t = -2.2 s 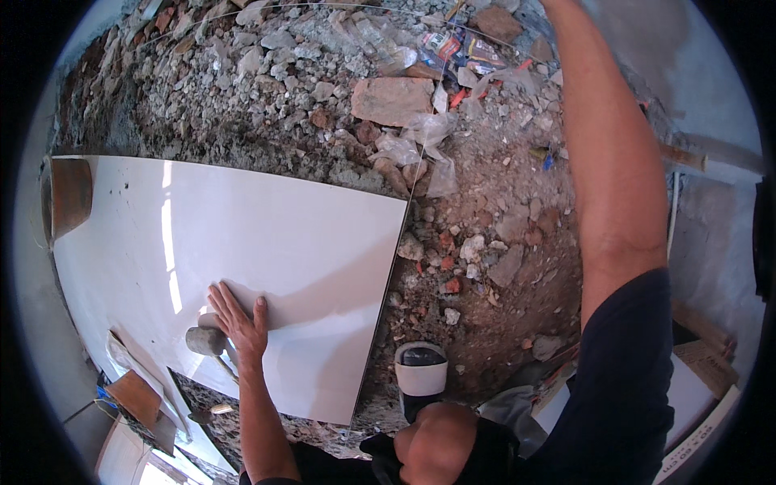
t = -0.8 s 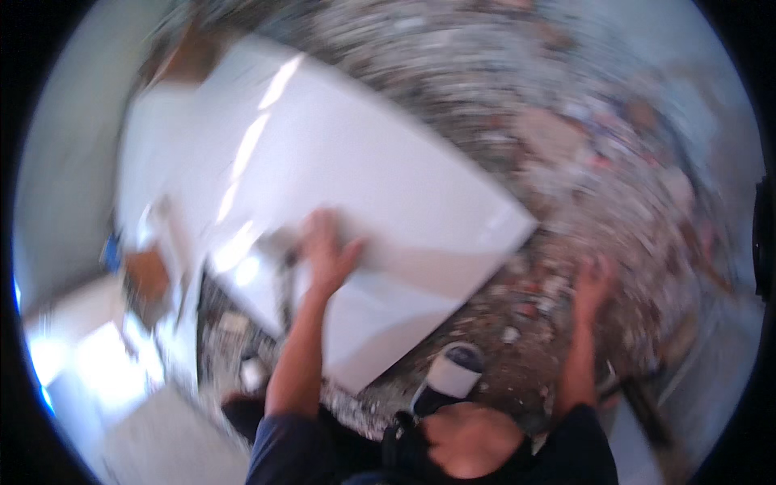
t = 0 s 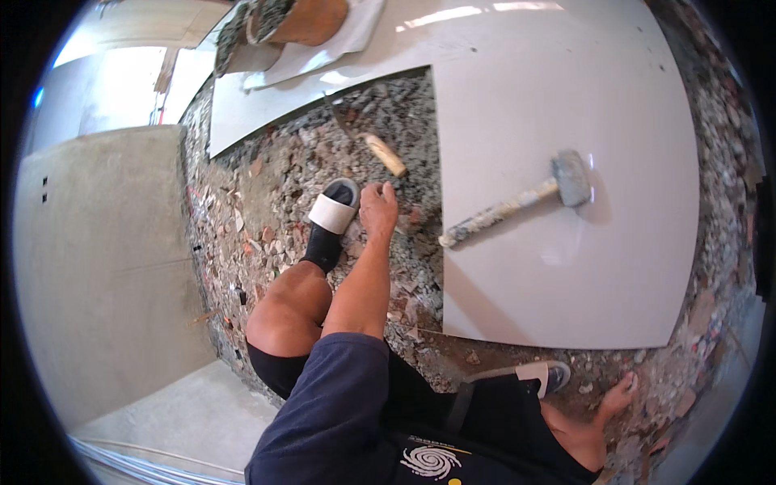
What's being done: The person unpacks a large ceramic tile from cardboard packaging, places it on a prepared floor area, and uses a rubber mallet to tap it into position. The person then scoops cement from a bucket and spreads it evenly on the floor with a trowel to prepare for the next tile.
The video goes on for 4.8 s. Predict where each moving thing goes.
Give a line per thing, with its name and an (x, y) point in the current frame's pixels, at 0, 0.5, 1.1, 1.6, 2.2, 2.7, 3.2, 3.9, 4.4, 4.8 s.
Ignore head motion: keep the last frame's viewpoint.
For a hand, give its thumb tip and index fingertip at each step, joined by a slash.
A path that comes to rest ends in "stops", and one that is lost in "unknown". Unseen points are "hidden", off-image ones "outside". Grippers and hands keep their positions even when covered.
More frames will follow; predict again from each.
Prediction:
left hand: (381, 182)/(374, 185) (200, 221)/(204, 225) (327, 278)/(328, 281) (284, 234)/(285, 231) (339, 184)/(341, 188) (406, 164)/(409, 166) (564, 243)/(579, 243) (651, 261)/(667, 238) (639, 275)/(661, 247) unknown
right hand: (633, 371)/(636, 372) (714, 246)/(719, 235) (620, 250)/(627, 246) (486, 291)/(498, 291) (385, 265)/(414, 265) (433, 315)/(460, 314) (528, 396)/(527, 392) (557, 443)/(559, 443) (553, 450)/(556, 453) (675, 319)/(674, 312)

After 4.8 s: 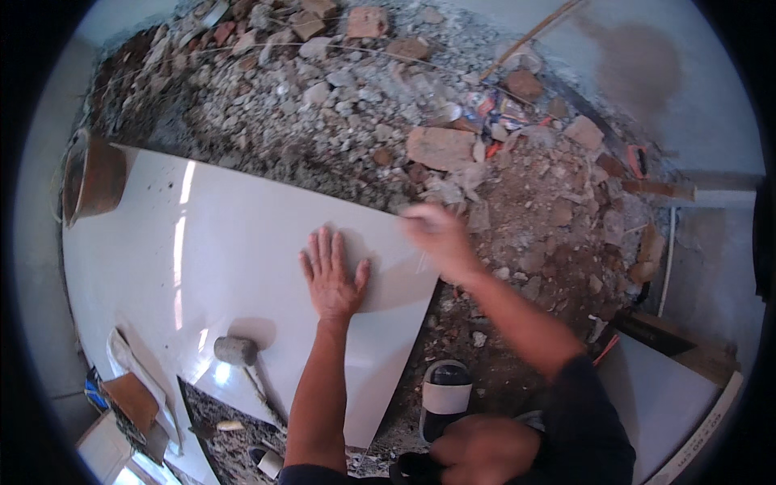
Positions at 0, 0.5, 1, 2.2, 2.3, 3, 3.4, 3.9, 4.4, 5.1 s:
small thin stick: (406, 216) (178, 238) stops
right hand: (410, 229)/(407, 223) (508, 135)/(519, 128) (498, 149)/(512, 135) (482, 154)/(499, 141) (481, 154)/(497, 142) (476, 154)/(491, 144) (480, 150)/(495, 141) (483, 144)/(504, 129) (524, 218)/(527, 220) (399, 343)/(420, 327)

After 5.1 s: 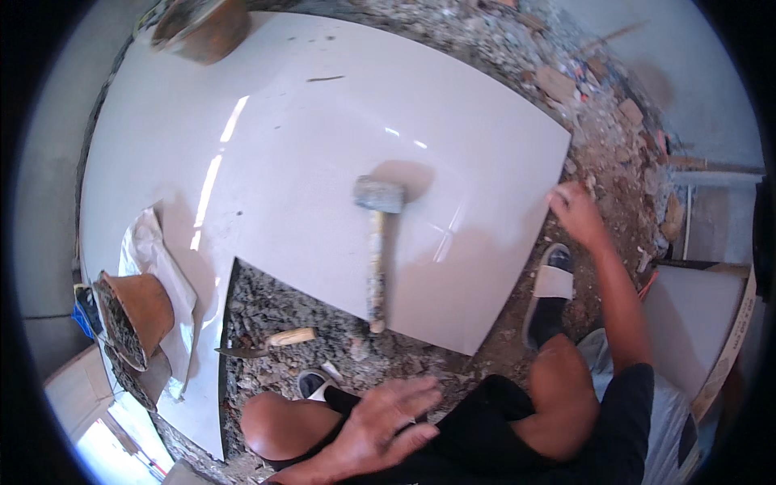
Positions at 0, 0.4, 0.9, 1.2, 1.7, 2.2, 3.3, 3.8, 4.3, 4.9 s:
rubber mallet: (377, 236) (379, 238) (386, 236) (410, 211) (265, 149) (238, 182) stops
wooden-handled trowel: (269, 343) (269, 343) (269, 343) (269, 343) (269, 343) (269, 343) (298, 328) (466, 411) (380, 371) (303, 392)
left hand: (433, 433)/(436, 399) outside outside outside outside outside/(219, 480) (257, 479)/(248, 461) outside/(251, 470) (268, 475)/(262, 458) outside
right hand: (547, 199)/(554, 195) (390, 280)/(420, 269) (388, 274)/(413, 262) (439, 258)/(457, 243) (307, 179)/(314, 152) (290, 313)/(282, 288) (324, 334)/(333, 307) (470, 415)/(485, 398) (392, 378)/(412, 361) (322, 406)/(339, 390)

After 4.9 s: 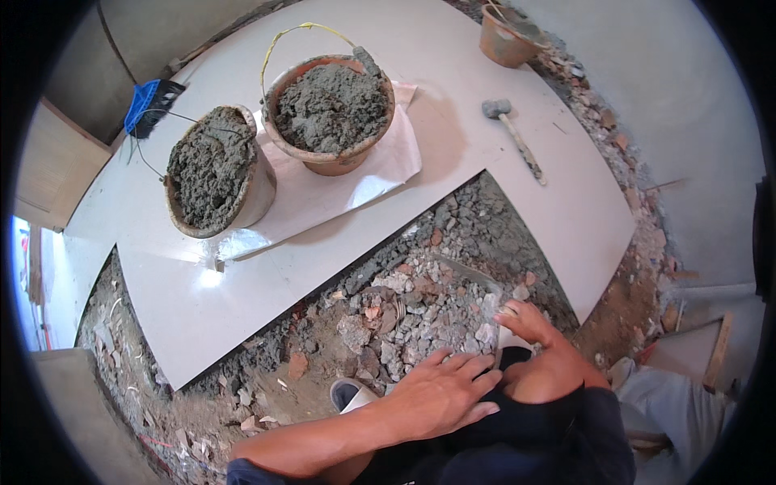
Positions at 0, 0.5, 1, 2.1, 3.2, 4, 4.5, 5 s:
large white ceramic tile: (564, 200) (564, 200) (564, 200) (563, 217) (555, 205) (560, 205) (547, 203) (520, 192)
rubber mallet: (512, 131) (512, 131) (495, 121) (436, 99) stops
wooden-handled trowel: (497, 295) (452, 324) stops
small thin stick: (559, 127) (559, 127) (559, 127) (559, 127) (559, 127) (565, 120) (571, 122) (532, 57)
left hand: (489, 409)/(493, 374) (457, 361)/(453, 329) (438, 333)/(421, 319) (464, 173)/(451, 180) (468, 171)/(466, 184) (491, 132)/(486, 146) (516, 148)/(488, 166) (435, 215)/(401, 242)
right hand: (497, 321)/(505, 316) (476, 289)/(479, 282) (496, 165)/(505, 157) (576, 333)/(567, 340) (587, 312)/(580, 320) (615, 280)/(606, 291) (628, 287)/(607, 294) (655, 252)/(633, 253)

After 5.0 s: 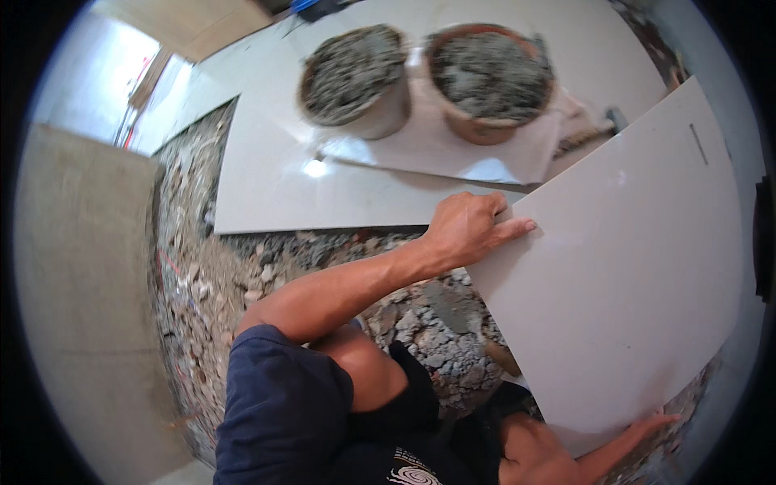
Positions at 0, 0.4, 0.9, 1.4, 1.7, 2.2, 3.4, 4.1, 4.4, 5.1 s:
large white ceramic tile: (618, 267) (481, 188) (303, 181) (227, 233) (252, 218) (271, 213) (418, 215) stops
wooden-handled trowel: (479, 337) (479, 337) (479, 337) (479, 337) (479, 337) (479, 337) (479, 337) (471, 333) (551, 319) (615, 110)
small thin stick: (698, 143) outside hidden hidden hidden hidden hidden hidden hidden hidden
left hand: (528, 226)/(483, 230) (295, 265)/(303, 282) (279, 321)/(293, 324) (241, 377)/(252, 382) (238, 342)/(251, 351) (245, 331)/(255, 342) (260, 298)/(268, 310) (352, 263)/(338, 260) (300, 279)/(286, 277) (448, 133)/(416, 97)

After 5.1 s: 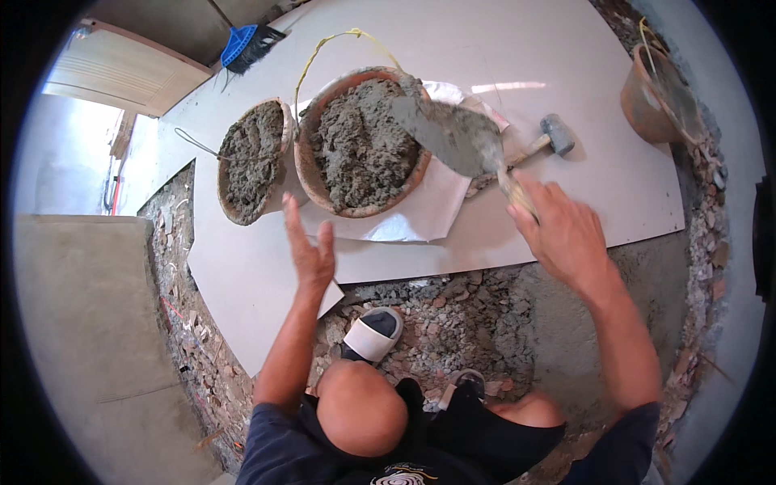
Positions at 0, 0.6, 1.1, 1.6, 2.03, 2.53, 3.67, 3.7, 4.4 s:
wooden-handled trowel: (500, 172) (349, 180) (442, 288) (548, 472) (566, 466) (616, 429) (538, 441) (543, 436) (382, 143)
left hand: (325, 224)/(289, 200) (352, 196)/(327, 167) (290, 237)/(281, 177) (457, 283)/(494, 245) (433, 268)/(477, 241) (403, 241)/(430, 207) (370, 260)/(374, 240) (364, 257)/(367, 239) (350, 188)/(316, 161)
right hand: (522, 218)/(529, 188) (369, 209)/(386, 202) (426, 327)/(448, 289) (519, 455)/(537, 465) (543, 462)/(548, 466) (607, 427)/(607, 433) (526, 446)/(527, 450) (530, 440)/(535, 443) (406, 168)/(427, 158)

